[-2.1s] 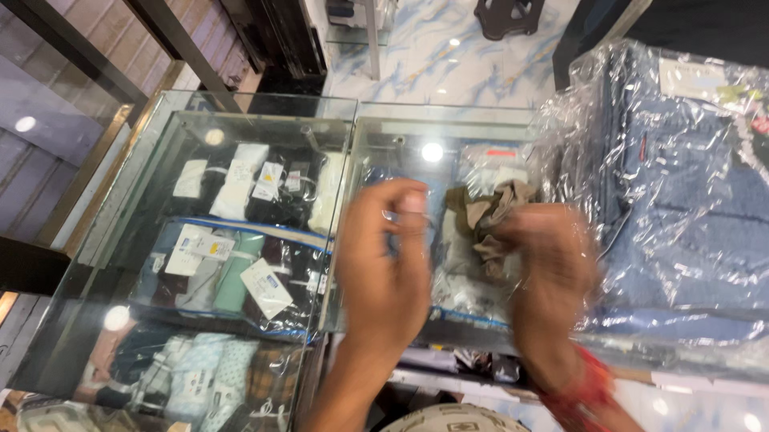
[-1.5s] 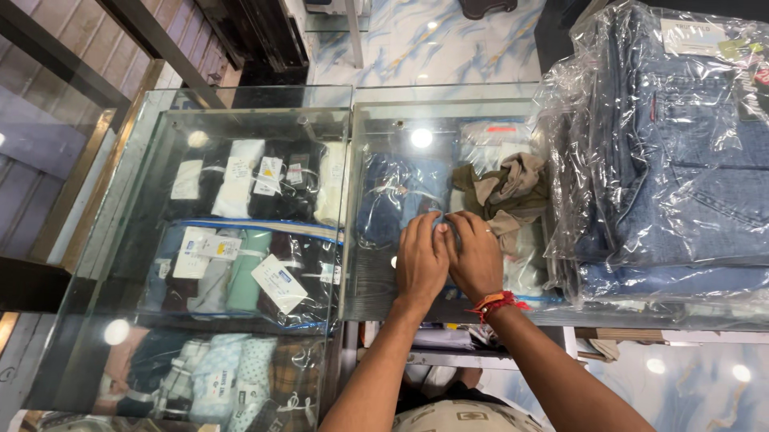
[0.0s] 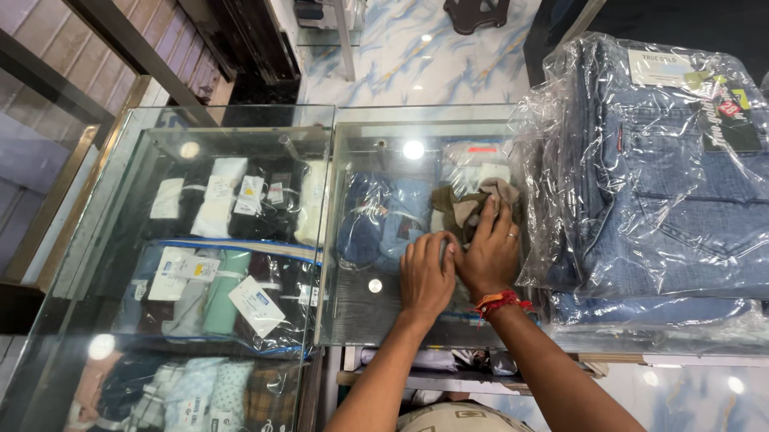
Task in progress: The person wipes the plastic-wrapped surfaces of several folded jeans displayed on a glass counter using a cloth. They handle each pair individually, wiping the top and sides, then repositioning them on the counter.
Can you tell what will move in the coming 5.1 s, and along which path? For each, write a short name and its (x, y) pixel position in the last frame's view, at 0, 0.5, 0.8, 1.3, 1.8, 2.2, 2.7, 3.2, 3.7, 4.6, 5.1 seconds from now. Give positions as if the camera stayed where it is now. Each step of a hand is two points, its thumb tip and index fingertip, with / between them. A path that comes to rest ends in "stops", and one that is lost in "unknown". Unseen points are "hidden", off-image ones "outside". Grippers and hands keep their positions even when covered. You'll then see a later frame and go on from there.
olive and beige cloth: (473, 204) (463, 222) (495, 201) (673, 176) (696, 188) (647, 206) (404, 292) (355, 287) (363, 176) (362, 280) (363, 188)
plastic-wrapped medium blue True Gold jeans: (675, 170) (675, 170) (675, 170) (681, 163) (700, 167) (660, 192) (465, 251) (405, 264) (405, 260) (407, 257) (396, 258)
left hand: (452, 248)/(445, 236) (469, 235)/(460, 220) (478, 212)/(464, 202) (583, 202)/(555, 203) (643, 228)/(574, 208) (573, 243)/(555, 226) (395, 308)/(386, 282) (365, 315)/(341, 294) (377, 295)/(340, 290) (373, 302)/(345, 281) (376, 293)/(349, 281)
right hand: (453, 236)/(493, 198) (468, 233)/(478, 219) (474, 223)/(504, 203) (649, 189)/(691, 167) (686, 198)/(719, 183) (608, 225)/(653, 196) (423, 308)/(415, 265) (381, 323)/(366, 297) (387, 210)/(377, 192) (402, 303)/(377, 286) (388, 211)/(375, 192)

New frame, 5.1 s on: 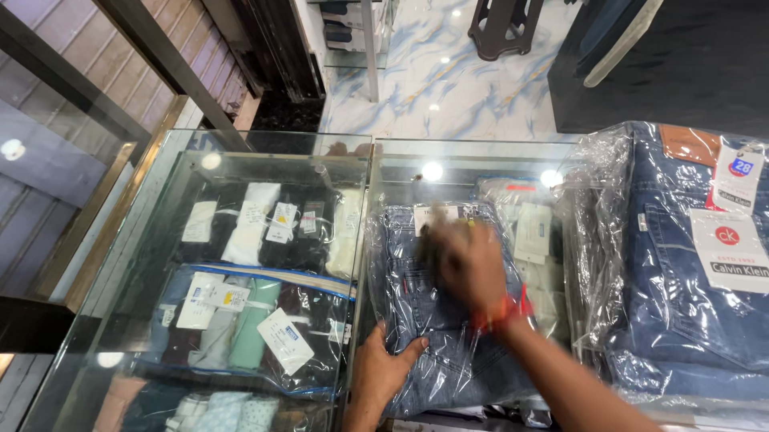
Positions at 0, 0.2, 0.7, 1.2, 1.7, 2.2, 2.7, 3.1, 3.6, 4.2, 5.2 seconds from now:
olive and beige cloth: (435, 240) (408, 311) (408, 340) (441, 252) (457, 272) (481, 262) (509, 250) (417, 319) (396, 259) (394, 251) (433, 202)
plastic-wrapped medium blue True Gold jeans: (449, 306) (457, 300) (457, 302) (451, 306) (464, 290) (444, 253) (428, 299) (442, 297) stops
left hand: (424, 340)/(392, 322) (423, 346)/(397, 326) (408, 334)/(384, 325) (425, 329)/(394, 332) (441, 287)/(429, 282) (497, 302)/(450, 234) (510, 333)/(495, 277) (444, 375)/(411, 348) (465, 381)/(376, 314) stops
right hand: (443, 255)/(431, 234) (424, 334)/(404, 314) (442, 355)/(427, 340) (449, 261)/(444, 236) (460, 280)/(461, 246) (486, 259)/(454, 248) (486, 272)/(499, 248) (419, 353)/(406, 314) (413, 286)/(393, 259) (418, 273)/(397, 251) (442, 216)/(432, 198)

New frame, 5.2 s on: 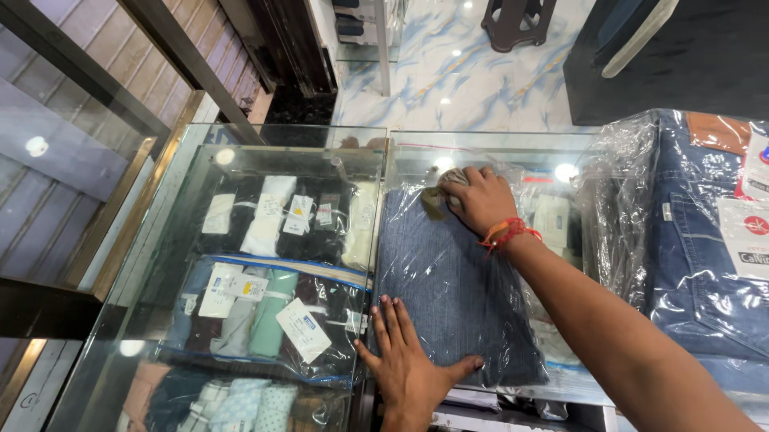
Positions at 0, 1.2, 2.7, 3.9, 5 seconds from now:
olive and beige cloth: (443, 192) (470, 252) (521, 256) stops
plastic-wrapped medium blue True Gold jeans: (454, 286) (444, 284) (457, 281) (526, 286) (514, 310)
left hand: (480, 364)/(390, 303) (428, 267)/(394, 268) (475, 339)/(441, 281) (426, 259)/(424, 245) (385, 243)/(350, 217)
right hand: (452, 206)/(442, 188) (477, 281)/(474, 249) (449, 254)/(456, 232) (621, 205)/(571, 205) (634, 221)/(584, 224)

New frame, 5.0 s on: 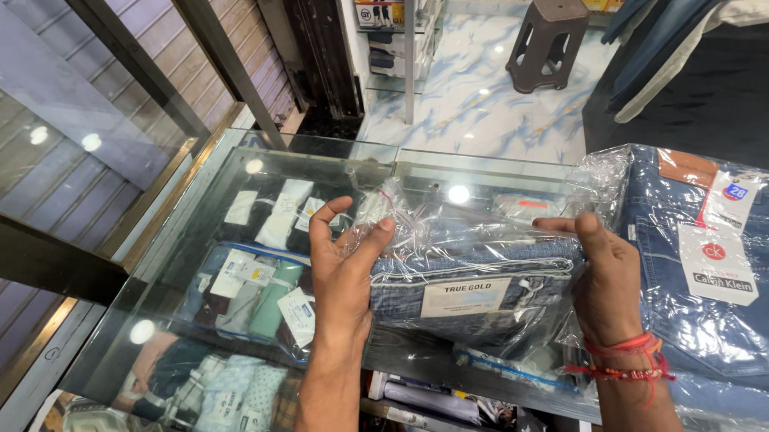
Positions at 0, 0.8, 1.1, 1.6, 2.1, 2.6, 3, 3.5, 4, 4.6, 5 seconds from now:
plastic-wrapped medium blue True Gold jeans: (471, 286) (457, 282) (423, 277) (364, 278) (342, 275) (310, 270) stops
plastic-wrapped dark blue Calvin Klein jeans: (704, 262) (704, 262) (704, 262) (704, 262) (704, 262) (704, 262) (704, 262) (704, 262) (704, 262) (704, 262) (715, 275)
left hand: (373, 221)/(350, 199) (373, 264)/(376, 239) (380, 227)/(350, 215) (344, 202)/(307, 205) (318, 202)/(288, 210) (296, 199)/(266, 205) (305, 214)/(258, 206) (318, 264)/(307, 241) (456, 285)/(456, 260) (658, 285)/(632, 259) (660, 262)/(612, 256)
right hand: (582, 226)/(549, 230) (516, 228)/(515, 217) (480, 192)/(476, 193) (405, 205)/(416, 226) (362, 200)/(396, 209) (335, 204)/(365, 183) (322, 218)/(339, 198) (326, 263)/(335, 239) (462, 286)/(468, 255) (638, 343)/(673, 263) (640, 339)/(653, 282)

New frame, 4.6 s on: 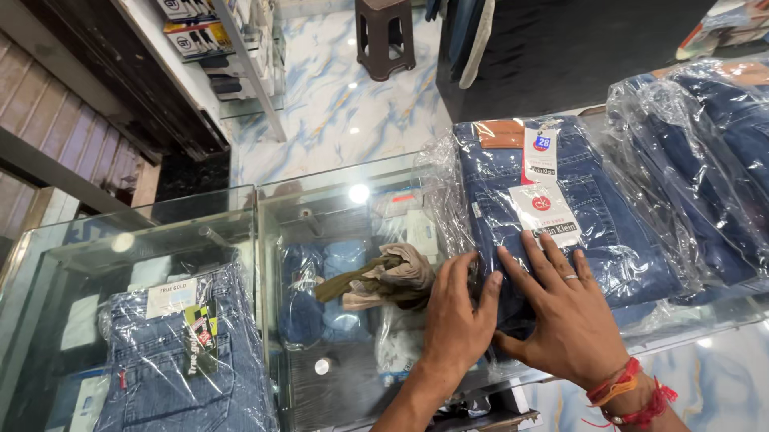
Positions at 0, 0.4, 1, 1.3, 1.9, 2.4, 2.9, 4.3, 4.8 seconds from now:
olive and beige cloth: (387, 278) (387, 278) (387, 278) (387, 278) (387, 278) (387, 278) (387, 278) (405, 275) (315, 360)
plastic-wrapped dark blue Calvin Klein jeans: (558, 218) (550, 227) (512, 277) (494, 284) (501, 283) (406, 293) (338, 323) (317, 315) (317, 315)
left hand: (495, 276)/(472, 254) (493, 251)/(460, 252) (448, 306)/(418, 299) (424, 324)/(403, 308) outside/(462, 337) (362, 431)/(372, 353) outside/(301, 368) (383, 412)/(373, 312) (384, 368)/(377, 330)
right hand: (502, 333)/(501, 250) (502, 328)/(493, 272) (445, 413)/(438, 348) (456, 424)/(425, 347) (519, 399)/(500, 327) (422, 399)/(382, 346) (335, 417)/(318, 369) (394, 284)/(415, 284) (331, 391)/(333, 383)

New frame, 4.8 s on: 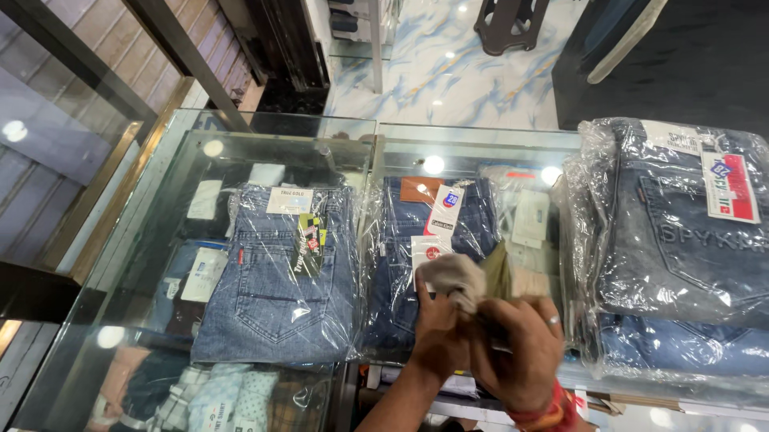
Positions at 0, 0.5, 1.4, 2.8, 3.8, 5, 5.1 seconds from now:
olive and beige cloth: (466, 286) (369, 309) (385, 278) (396, 254) (401, 151) (421, 243) (427, 241)
plastic-wrapped dark blue Calvin Klein jeans: (433, 258) (433, 258) (433, 258) (433, 258) (433, 258) (447, 259) (451, 259)
left hand: (480, 324)/(480, 288) (483, 318)/(476, 282) (446, 368)/(422, 318) (453, 371)/(410, 303) (449, 369)/(412, 299) (412, 298)/(386, 298) (412, 294)/(393, 295)
right hand: (477, 318)/(489, 309) (423, 284)/(431, 269) (412, 285)/(389, 274) (439, 281)/(419, 261) (417, 196)/(410, 185) (424, 361)/(409, 276) (419, 357)/(411, 275)

